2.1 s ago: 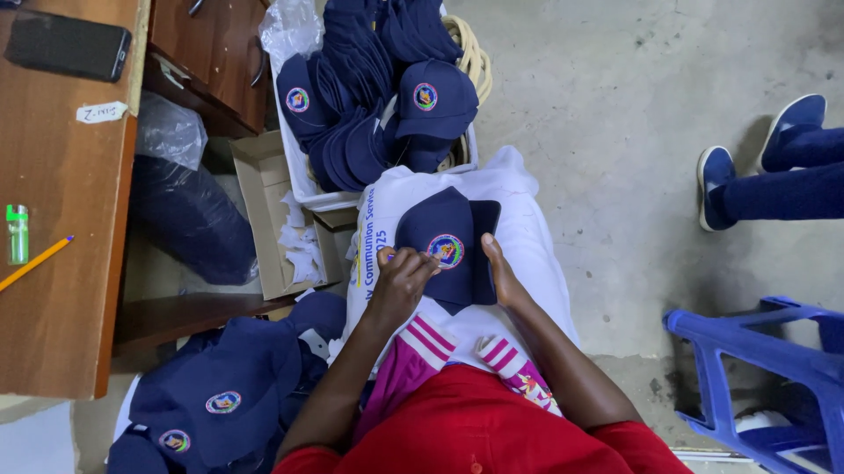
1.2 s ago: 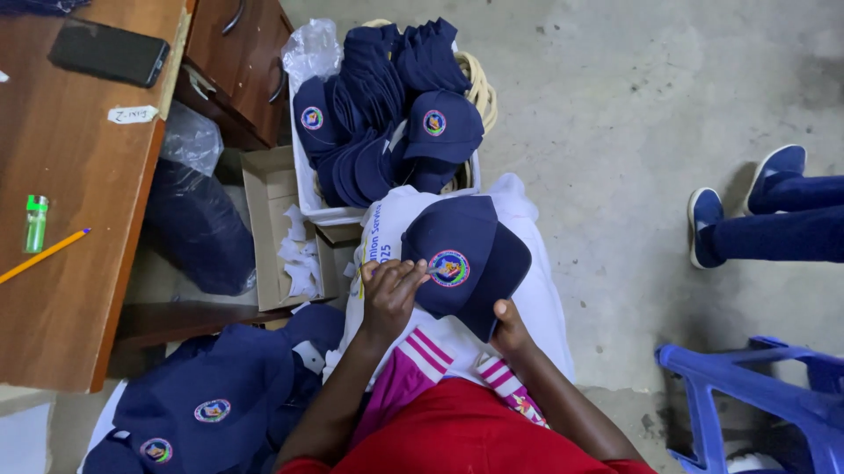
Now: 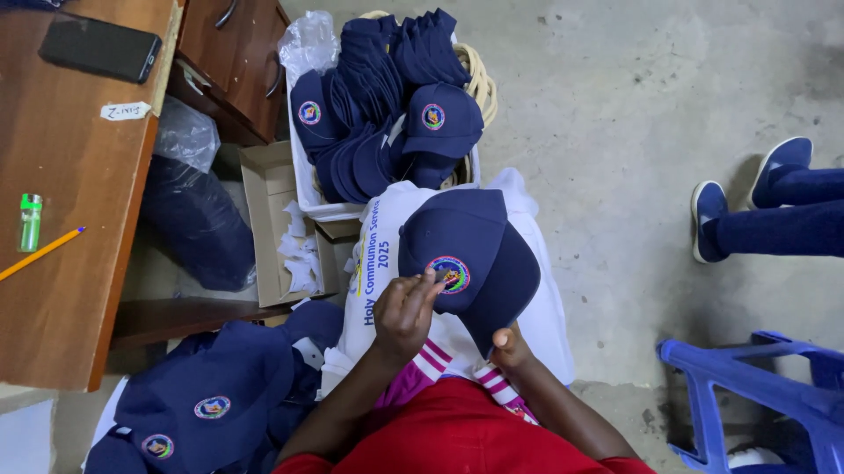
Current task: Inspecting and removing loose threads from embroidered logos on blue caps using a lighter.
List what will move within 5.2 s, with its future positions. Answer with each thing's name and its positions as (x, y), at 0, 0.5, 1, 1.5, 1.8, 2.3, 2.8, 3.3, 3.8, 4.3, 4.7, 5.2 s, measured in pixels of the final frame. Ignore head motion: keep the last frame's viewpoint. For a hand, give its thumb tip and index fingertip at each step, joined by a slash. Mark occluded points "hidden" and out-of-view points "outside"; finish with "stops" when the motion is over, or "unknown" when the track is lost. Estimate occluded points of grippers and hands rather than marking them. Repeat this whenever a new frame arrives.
navy cap with embroidered logo: (467, 263) (470, 263) (469, 265) (419, 290) (213, 345) (164, 447) stops
navy cap with embroidered logo: (378, 161) (378, 161) (378, 161) (378, 161) (378, 161) (378, 161) (370, 152) (414, 214) (422, 228) (462, 225) (453, 245) (449, 248)
small purple thread snips: (430, 282) (432, 285) (391, 271) (341, 264) (253, 314) (305, 230) (314, 172) (351, 227) (324, 248) (459, 299) (394, 261) (425, 271)
left hand: (440, 284)/(433, 271) (447, 295)/(434, 276) (393, 278)/(397, 255) (352, 262)/(367, 261) (256, 319)/(256, 317) (311, 236)/(312, 257) (330, 161)/(336, 168) (367, 216)/(368, 224) (343, 232)/(345, 234) (458, 292)/(468, 271) (414, 254)/(383, 224) (428, 285)/(427, 262)
right hand: (505, 334)/(473, 303) (529, 324)/(489, 293) (515, 331)/(479, 297) (453, 334)/(446, 304) (450, 287)/(440, 276) (444, 281)/(432, 286) (449, 273)/(439, 282) (455, 259)/(457, 237) (508, 233)/(509, 233) (460, 282)/(459, 251) (484, 283)/(458, 251) (480, 280)/(450, 253)

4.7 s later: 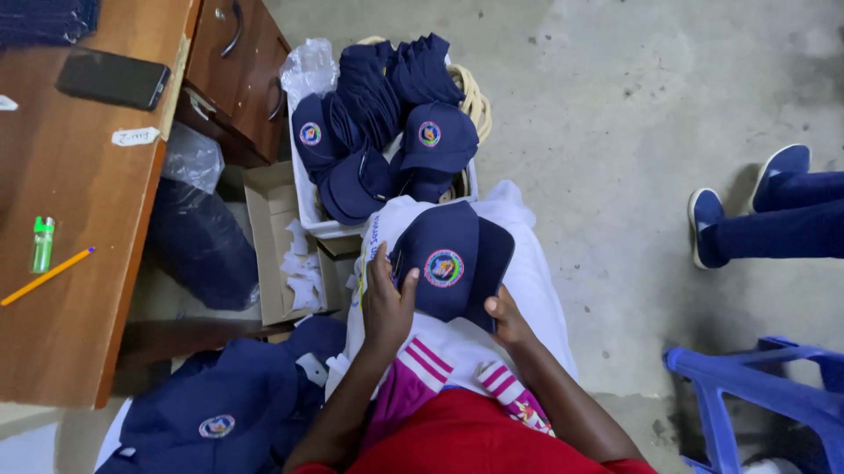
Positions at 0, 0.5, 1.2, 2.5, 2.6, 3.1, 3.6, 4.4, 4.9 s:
small purple thread snips: (396, 278) (426, 288) stops
left hand: (415, 271)/(385, 243) (429, 302)/(428, 279) (419, 300)/(423, 279) (425, 300)/(430, 287) (423, 299)/(430, 287) (420, 297)/(427, 285) (420, 295)/(422, 282) (421, 297)/(426, 288) (417, 300)/(415, 287)
right hand: (483, 299)/(458, 268) (479, 296)/(449, 270) (481, 292)/(450, 271) (488, 283)/(454, 270) (487, 284)/(452, 272) (468, 307)/(444, 275) (468, 310)/(449, 267) (469, 322)/(456, 271) (475, 310)/(454, 271)

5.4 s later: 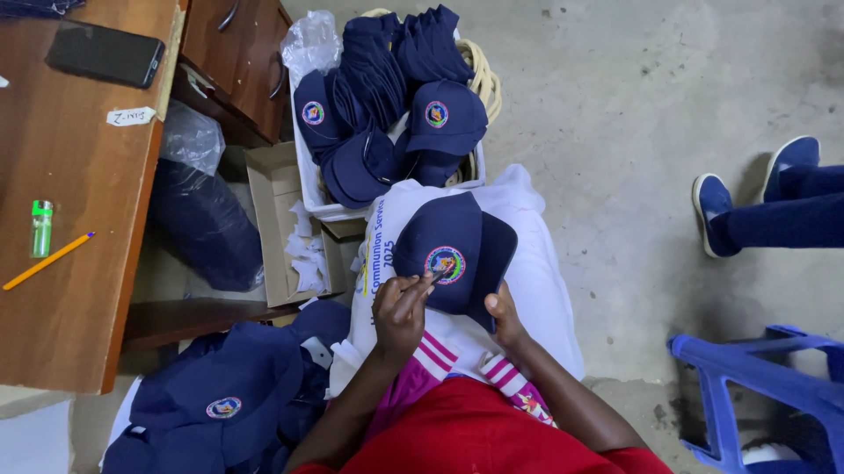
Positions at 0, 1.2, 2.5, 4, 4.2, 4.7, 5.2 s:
right hand: (488, 292)/(459, 259) (488, 299)/(459, 264) (465, 320)/(464, 251) stops

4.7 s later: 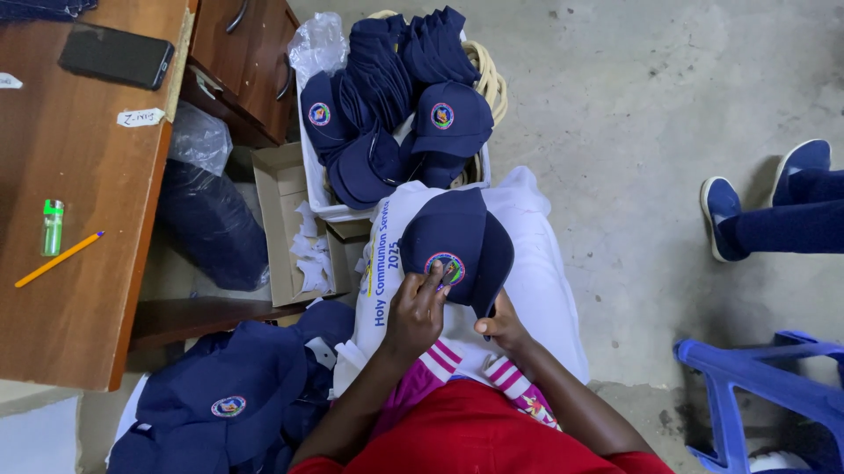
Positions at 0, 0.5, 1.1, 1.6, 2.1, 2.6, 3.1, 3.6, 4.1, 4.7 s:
small purple thread snips: (443, 276) (443, 276) (439, 274) (428, 273) stops
left hand: (447, 287)/(441, 266) (445, 288)/(437, 265) (441, 285)/(434, 266) (429, 280)/(435, 259) (431, 290)/(435, 267) stops
right hand: (470, 326)/(468, 256) (465, 329)/(466, 257) (468, 327)/(464, 256) (488, 295)/(469, 248) (476, 302)/(454, 256) (482, 304)/(455, 258) (481, 304)/(455, 260) (478, 299)/(458, 257) (483, 303)/(459, 254) (481, 306)/(455, 258)

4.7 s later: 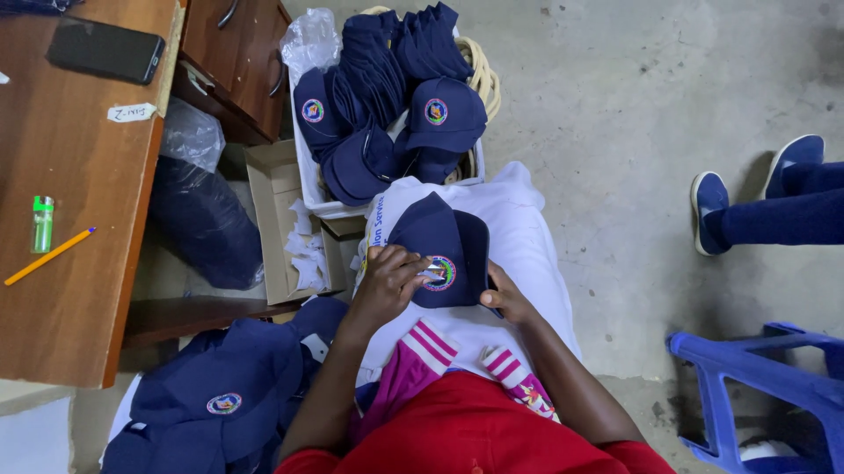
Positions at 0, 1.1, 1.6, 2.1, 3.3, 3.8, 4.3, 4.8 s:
small purple thread snips: (425, 273) (430, 290) (443, 291) (369, 304) (421, 280) (442, 288) (447, 286) (430, 274)
left hand: (429, 279)/(431, 263) (436, 287)/(438, 269) (434, 272)/(437, 276) (388, 303)/(396, 307) (435, 267)/(439, 254) (441, 269)/(443, 276) (447, 267)/(450, 266) (433, 258)/(434, 265)
right hand: (476, 298)/(449, 251) (471, 293)/(450, 249) (466, 298)/(452, 246) (480, 280)/(455, 244) (466, 299)/(448, 251) (469, 293)/(450, 251) (466, 298)/(446, 253) (468, 301)/(445, 254)

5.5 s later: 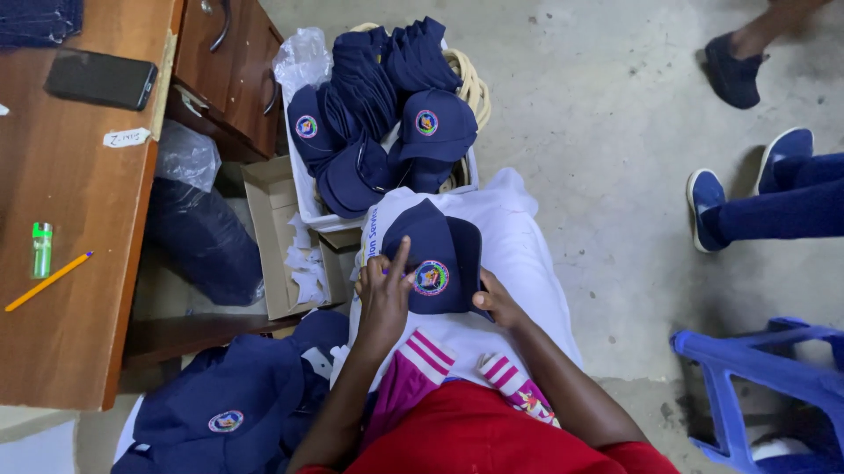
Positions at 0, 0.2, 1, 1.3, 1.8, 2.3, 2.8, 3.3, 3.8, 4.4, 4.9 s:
small purple thread snips: (405, 276) (411, 279) (420, 282) (418, 282) (418, 282) (417, 280) (419, 281) (421, 283) (424, 281) (424, 280) hidden
left hand: (411, 275)/(404, 240) (422, 291)/(411, 256) (426, 287)/(427, 270) (416, 290)/(416, 271) (416, 295)/(423, 280) (419, 292)/(424, 275) (420, 289)/(418, 268) (428, 293)/(425, 277) (431, 290)/(428, 277) (431, 290)/(427, 275) (425, 365)/(452, 372)

